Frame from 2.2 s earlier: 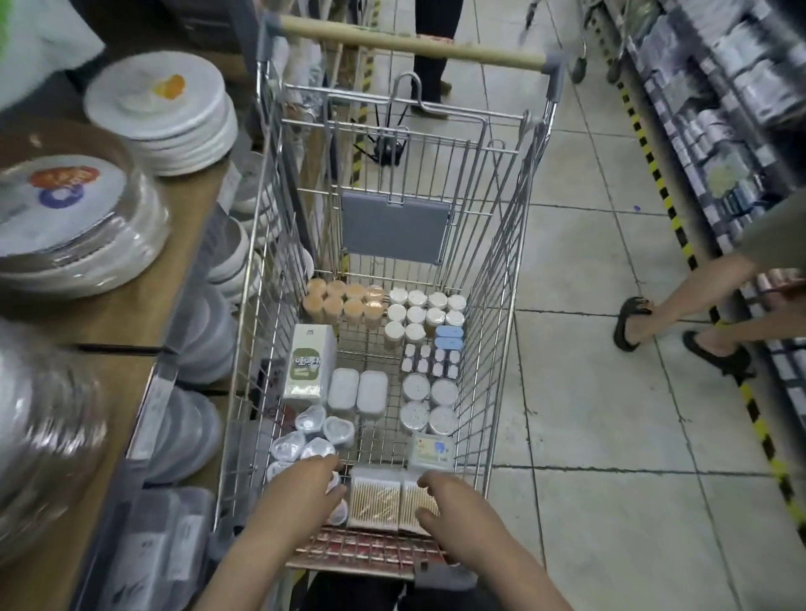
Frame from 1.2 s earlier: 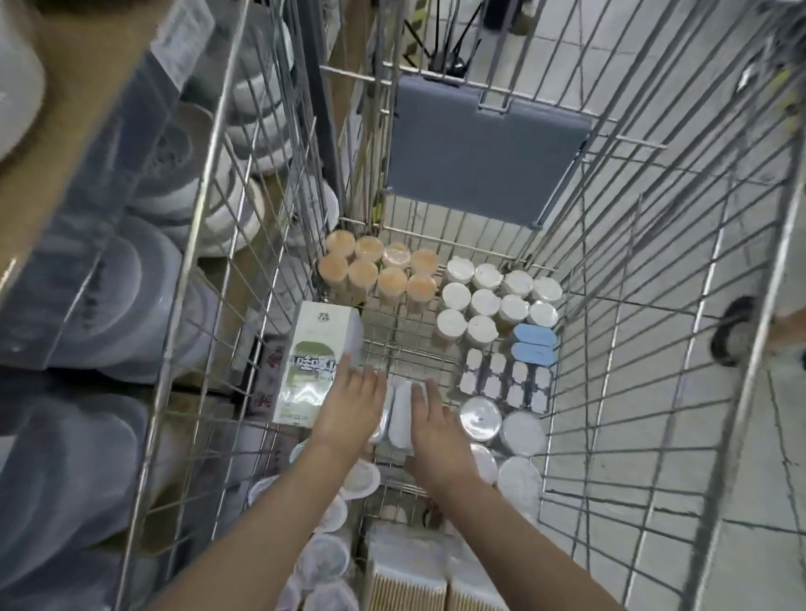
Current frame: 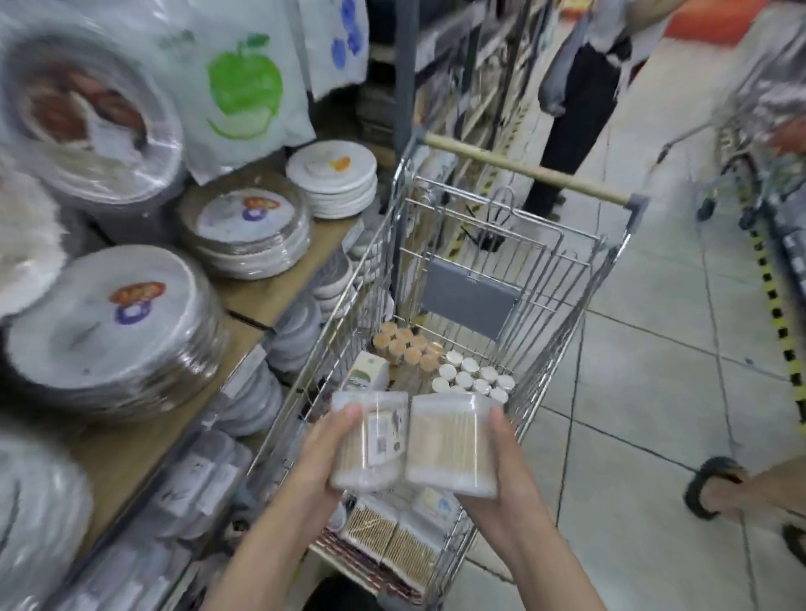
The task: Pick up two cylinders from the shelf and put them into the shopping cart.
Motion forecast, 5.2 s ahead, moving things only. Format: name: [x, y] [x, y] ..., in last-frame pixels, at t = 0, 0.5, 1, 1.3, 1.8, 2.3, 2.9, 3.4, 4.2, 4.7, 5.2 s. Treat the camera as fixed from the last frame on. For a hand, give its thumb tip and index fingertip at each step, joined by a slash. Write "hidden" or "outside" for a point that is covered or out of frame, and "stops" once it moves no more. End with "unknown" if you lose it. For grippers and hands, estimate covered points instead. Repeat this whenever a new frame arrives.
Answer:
rectangular cotton swab box: [370, 440] outside hidden hidden hidden hidden hidden hidden hidden hidden hidden
rectangular cotton swab box: [452, 442] [264, 586] hidden hidden hidden hidden hidden hidden hidden hidden hidden
left hand: [373, 419]/[386, 409] outside unknown
right hand: [488, 413]/[434, 405] [271, 528]/[222, 540] unknown

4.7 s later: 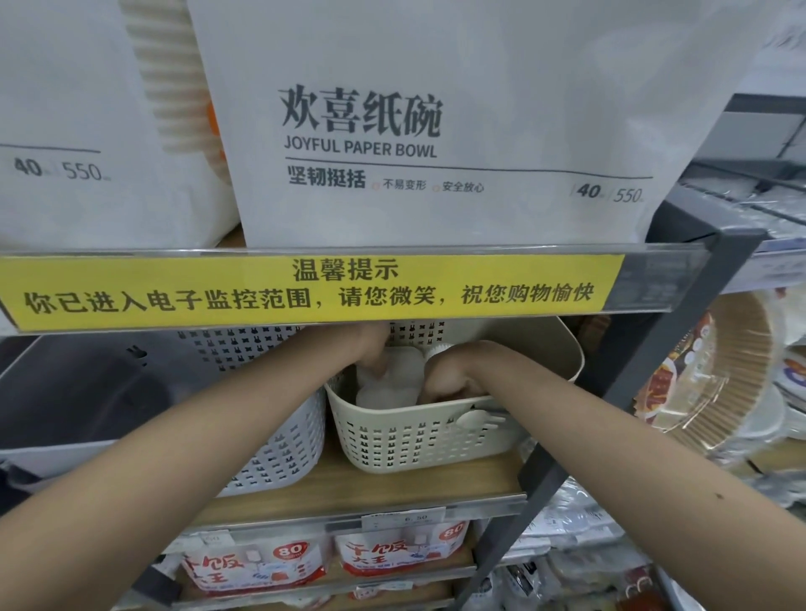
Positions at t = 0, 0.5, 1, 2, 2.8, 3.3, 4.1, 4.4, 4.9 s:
left hand: [384, 368]/[366, 353] [403, 389]/[401, 355] outside/[609, 548] outside outside outside outside outside outside
right hand: [413, 415]/[426, 415] [445, 378]/[446, 357] outside/[658, 591] outside outside outside outside outside outside

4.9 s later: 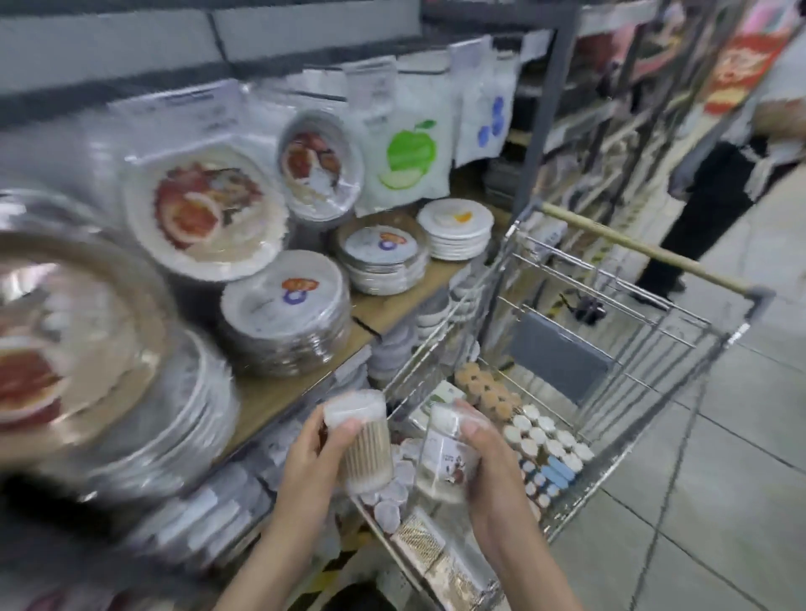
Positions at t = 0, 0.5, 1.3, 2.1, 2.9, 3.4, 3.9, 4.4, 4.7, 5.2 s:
cylindrical cotton swab jar: [359, 441] outside hidden outside outside outside outside outside hidden hidden
cylindrical cotton swab jar: [447, 452] outside outside outside outside outside outside hidden hidden hidden
left hand: [368, 424]/[361, 404] outside unknown
right hand: [445, 433]/[439, 413] outside/[198, 556] unknown

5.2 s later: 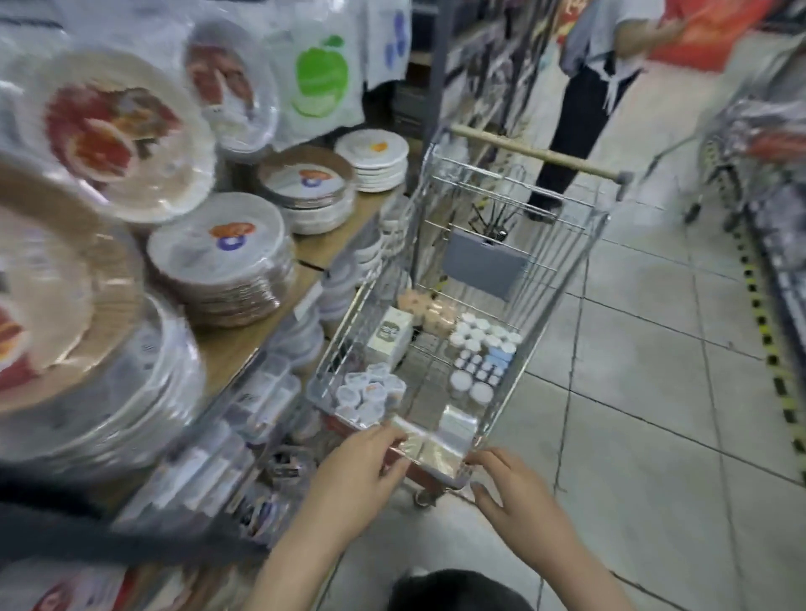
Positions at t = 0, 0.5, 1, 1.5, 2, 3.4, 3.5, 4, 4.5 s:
cylindrical cotton swab jar: [461, 382] [461, 382] [461, 382] [461, 382] [459, 381] [307, 440] [284, 506] hidden hidden
cylindrical cotton swab jar: [481, 394] [481, 394] [481, 394] [481, 394] [472, 397] [459, 384] [444, 417] outside hidden
left hand: [409, 445]/[411, 418] [411, 396]/[412, 392] [434, 383]/[437, 385] [454, 389]/[447, 374] [466, 390]/[454, 374] [319, 437]/[284, 411] [279, 501]/[249, 484] unknown
right hand: [470, 474]/[459, 451] [450, 403]/[458, 392] [461, 393]/[474, 390] [466, 389]/[492, 384] [466, 399]/[483, 394] [446, 380]/[444, 347] [428, 413]/[410, 385] outside unknown

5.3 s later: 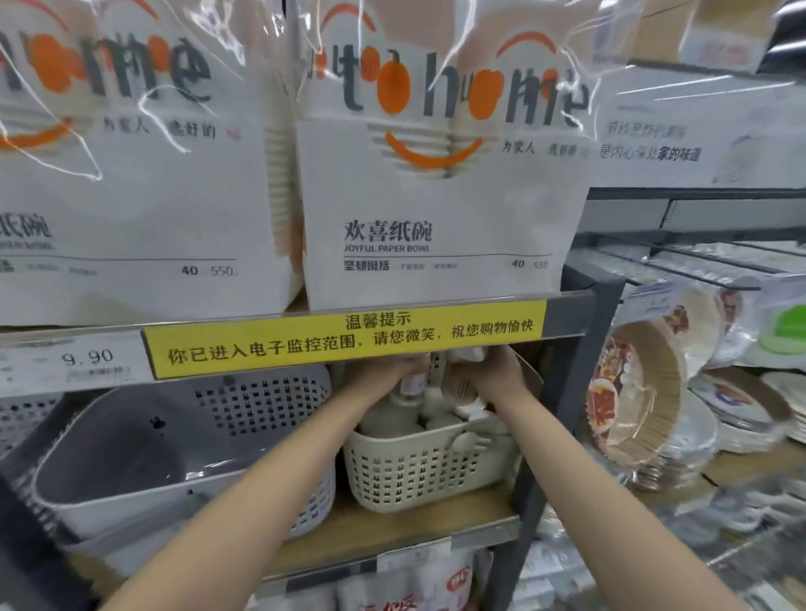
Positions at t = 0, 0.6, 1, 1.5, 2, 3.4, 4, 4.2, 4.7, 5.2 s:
cylindrical cotton swab jar: [409, 378] [434, 373] [432, 374] [433, 372] [434, 378] stops
left hand: [433, 355]/[419, 335] [449, 374]/[428, 349] [446, 376]/[425, 344] [423, 390]/[405, 387] [374, 564]/[379, 511] outside outside outside outside outside
right hand: [448, 363]/[469, 337] [464, 363]/[468, 350] [461, 362]/[471, 350] [461, 376]/[471, 361] [481, 552]/[478, 522] outside outside outside outside outside

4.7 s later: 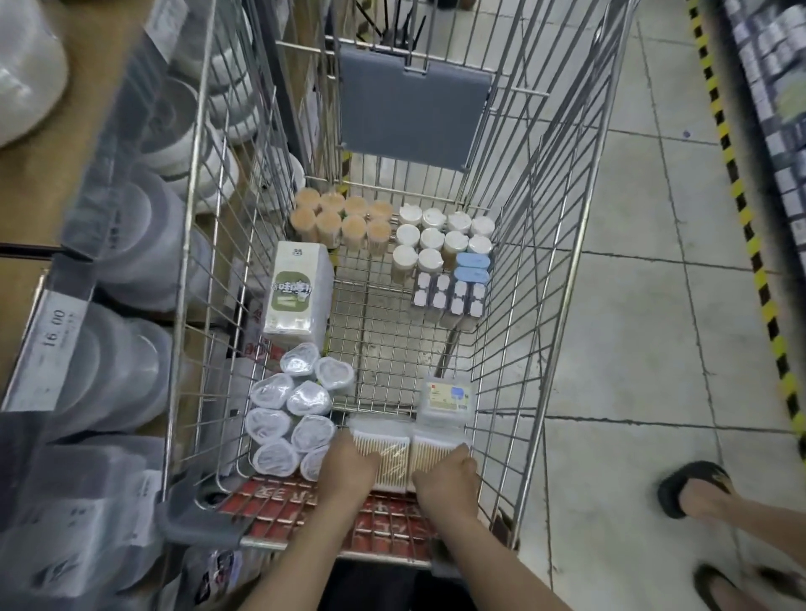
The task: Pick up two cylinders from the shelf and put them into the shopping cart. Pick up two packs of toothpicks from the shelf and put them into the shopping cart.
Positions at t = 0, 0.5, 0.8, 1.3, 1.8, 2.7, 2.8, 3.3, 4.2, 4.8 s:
flat pack of wooden swabs: [380, 454] [376, 458] [374, 465] [327, 537] hidden hidden hidden hidden hidden hidden
flat pack of wooden swabs: [435, 457] [428, 464] [431, 469] [467, 474] outside hidden hidden hidden hidden hidden
left hand: [375, 455]/[364, 443] [366, 454]/[361, 442] [363, 457]/[364, 450] [294, 527]/[305, 529] unknown
right hand: [418, 474]/[467, 444] [445, 483]/[452, 463] [448, 475]/[448, 470] [489, 496]/[492, 477] outside unknown

